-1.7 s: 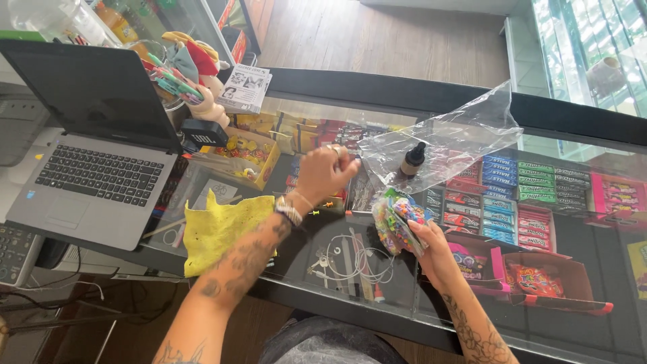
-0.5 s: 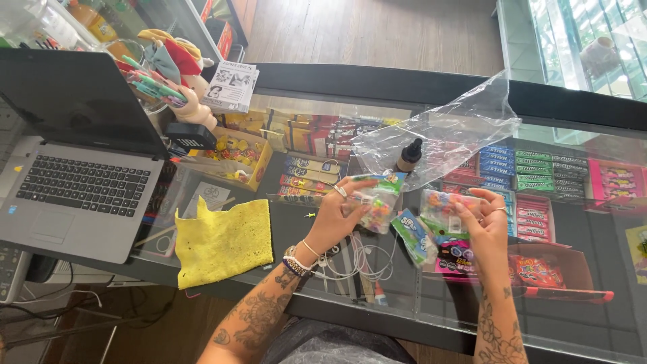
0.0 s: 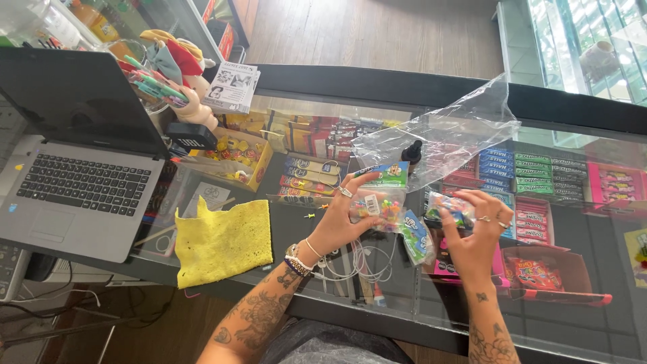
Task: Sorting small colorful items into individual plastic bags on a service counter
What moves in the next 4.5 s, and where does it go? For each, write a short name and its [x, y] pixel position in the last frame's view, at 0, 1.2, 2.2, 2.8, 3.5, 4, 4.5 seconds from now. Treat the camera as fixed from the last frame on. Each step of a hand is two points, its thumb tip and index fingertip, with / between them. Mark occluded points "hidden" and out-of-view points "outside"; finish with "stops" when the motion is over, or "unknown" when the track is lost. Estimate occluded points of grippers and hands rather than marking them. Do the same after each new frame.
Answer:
bead packet with green and blue header: [380, 197] [385, 196] [412, 212] [423, 209] [386, 205] [363, 200] [355, 219]
left hand: [381, 221]/[374, 176] [391, 236]/[382, 170] [417, 271]/[403, 198] [392, 245]/[393, 226] [386, 227]/[381, 186] [363, 229]/[359, 188] [345, 227]/[346, 208]
right hand: [441, 211]/[457, 196] [401, 246]/[401, 228] [406, 234]/[416, 220] [410, 233]/[420, 221] [430, 220]/[426, 210] [471, 209]/[481, 200] [426, 243]/[429, 238]

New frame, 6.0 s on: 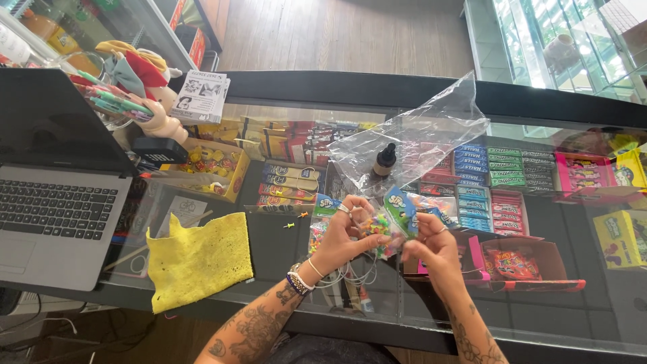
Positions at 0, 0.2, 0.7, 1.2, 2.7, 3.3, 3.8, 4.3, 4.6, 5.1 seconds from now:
bead packet with green and blue header: [391, 219] [399, 227] [395, 220] [399, 237] [419, 268] [415, 264] [414, 271] [410, 280] stops
left hand: [387, 240]/[371, 210] [388, 241]/[377, 205] [389, 241]/[379, 196] [384, 239]/[391, 228] [377, 273]/[382, 252] [408, 289]/[409, 272] [402, 295]/[415, 272] [409, 229]/[423, 222] [414, 220]/[404, 217] [429, 216]/[425, 210]
right hand: [405, 243]/[408, 219] [389, 247]/[399, 223] [415, 227]/[409, 215] [412, 233]/[409, 239] [469, 266]/[456, 264] [444, 292]/[432, 270] [438, 244]/[457, 207] [447, 233]/[442, 237] [443, 232]/[439, 234] [447, 228]/[445, 234]

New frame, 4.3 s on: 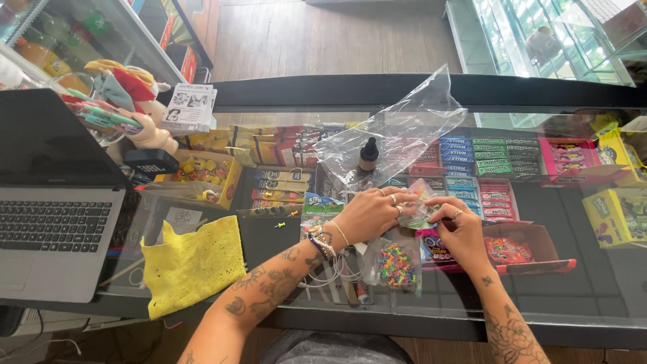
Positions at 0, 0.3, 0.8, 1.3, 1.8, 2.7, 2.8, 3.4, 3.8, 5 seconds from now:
clear bead packet with green header and barcode sticker: [417, 204] [416, 203] [422, 205] [422, 210] [431, 205] [427, 199] [427, 200] [418, 203] [422, 202] [429, 207]
left hand: [397, 221]/[409, 212] [401, 211]/[391, 209] [415, 206]/[411, 201] [411, 205]/[412, 200] [413, 211]/[405, 210] [385, 198]/[381, 199] [387, 197]/[383, 201] [387, 209]/[397, 179] [378, 197]/[417, 192] [427, 224]/[428, 224]
right hand: [434, 223]/[429, 226] [431, 221]/[427, 224] [434, 217]/[432, 223] [438, 217]/[433, 225] [427, 218]/[449, 203] [456, 200]/[479, 187] [463, 199]/[486, 189] [440, 219]/[426, 209] [424, 234]/[427, 207] [439, 206]/[435, 214]

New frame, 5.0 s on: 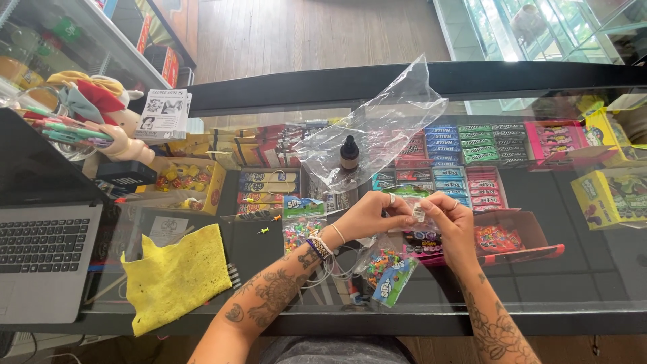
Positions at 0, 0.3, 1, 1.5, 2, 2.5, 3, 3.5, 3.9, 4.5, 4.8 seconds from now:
clear bead packet with green header and barcode sticker: [412, 205] [413, 205] [412, 209] [407, 210] [407, 210] [409, 207] [415, 205] [439, 206] [467, 201] [474, 195] [480, 197]
left hand: [412, 222]/[414, 221] [415, 215]/[413, 215] [405, 202]/[406, 193] [396, 206]/[387, 192] [394, 206]/[381, 197] [404, 231]/[396, 225] [388, 241]/[376, 243] [383, 242]/[380, 235] [402, 241]/[414, 220] [421, 200]/[422, 193] [444, 228]/[430, 183]
right hand: [424, 202]/[420, 210] [422, 203]/[416, 202] [413, 220]/[427, 191] [408, 229]/[418, 193] [407, 231]/[417, 198] [409, 232]/[412, 228] [428, 184]/[439, 189] [470, 192]/[470, 203] [499, 192]/[501, 192] [509, 196]/[510, 187] [515, 191]/[515, 182]

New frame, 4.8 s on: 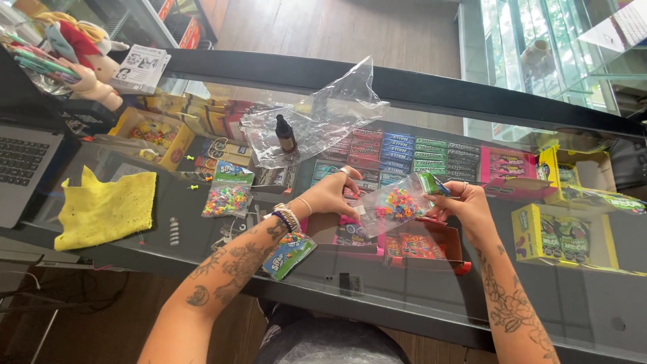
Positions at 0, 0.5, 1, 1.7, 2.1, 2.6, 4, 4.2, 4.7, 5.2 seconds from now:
clear bead packet with green header and barcode sticker: [398, 201] [408, 189] [411, 176] [414, 146] [379, 150] [402, 158] [406, 156] [408, 157] [410, 158] [412, 163]
left hand: [360, 223]/[361, 181] [366, 198]/[364, 192] [371, 184]/[368, 184] [381, 177]/[378, 176] [384, 179]/[382, 180] [393, 189]/[394, 191] [399, 127]/[398, 125] [401, 131]/[401, 129] [404, 130]/[403, 129] [421, 155]/[416, 140]
right hand: [427, 201]/[431, 194] [444, 184]/[446, 174] [453, 168]/[458, 160] [452, 151]/[455, 138] [423, 150]/[418, 142] [421, 152]/[420, 140] [422, 160]/[425, 154] [426, 159]/[424, 152] [429, 159]/[421, 154] [426, 161]/[426, 156]

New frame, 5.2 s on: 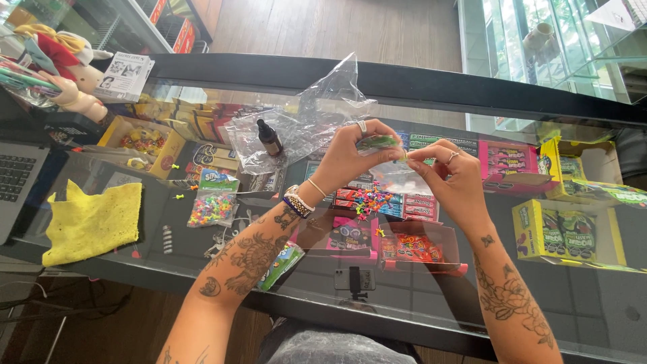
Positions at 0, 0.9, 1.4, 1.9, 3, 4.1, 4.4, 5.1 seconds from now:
clear bead packet with green header and barcode sticker: [395, 165] [398, 170] [399, 176] [407, 164] [425, 162] [446, 216] [450, 215] [449, 210]
pile of small colorful beads: [369, 201] [369, 201] [369, 201] [369, 201] [369, 201] [376, 185] [380, 191] [382, 192]
left hand: [404, 156]/[398, 140] [411, 151]/[415, 129] [413, 155]/[421, 132] [402, 176]/[400, 121] [389, 193]/[391, 164] [392, 236]/[403, 201] [395, 247]/[411, 211] [399, 238]/[403, 197]
right hand: [410, 162]/[410, 157] [403, 174]/[408, 167] [399, 176]/[403, 168] [413, 158]/[416, 157] [419, 159]/[440, 138] [458, 204]/[484, 177] [476, 194]/[514, 167] [462, 204]/[483, 184]

